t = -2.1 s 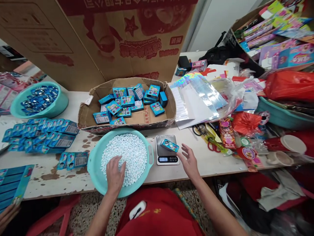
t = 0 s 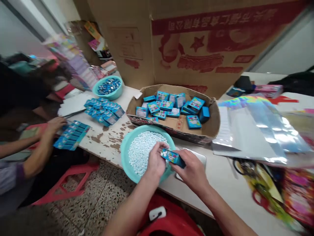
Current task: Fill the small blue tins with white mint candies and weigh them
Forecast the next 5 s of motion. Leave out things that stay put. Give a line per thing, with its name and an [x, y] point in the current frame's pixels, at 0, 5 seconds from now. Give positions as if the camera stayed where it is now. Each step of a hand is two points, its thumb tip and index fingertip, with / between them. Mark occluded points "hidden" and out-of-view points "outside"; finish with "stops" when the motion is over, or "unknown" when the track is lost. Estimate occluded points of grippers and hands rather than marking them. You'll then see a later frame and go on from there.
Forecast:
teal basket of white mints: [147, 153] [168, 166]
right hand: [171, 160]/[171, 153] [190, 166]/[193, 167]

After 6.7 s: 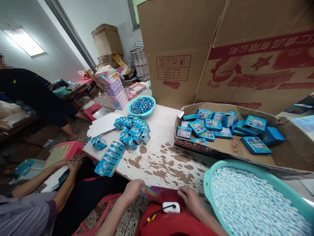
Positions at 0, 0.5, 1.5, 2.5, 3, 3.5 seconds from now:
holographic sticker sheet: [161, 195] [161, 188] [164, 189] [164, 188] [163, 187] [162, 190]
row of blue tins on a card: [110, 159] [110, 159] [110, 159] [110, 158] [126, 158] [143, 158]
left hand: [142, 186]/[144, 189] [147, 178]/[150, 177] [145, 167]/[147, 166] [114, 169]/[102, 166] unknown
right hand: [179, 191]/[178, 196] [180, 185]/[179, 189] [181, 175]/[179, 176] [181, 171]/[181, 173] [179, 175]/[179, 176] [180, 181]/[180, 182]

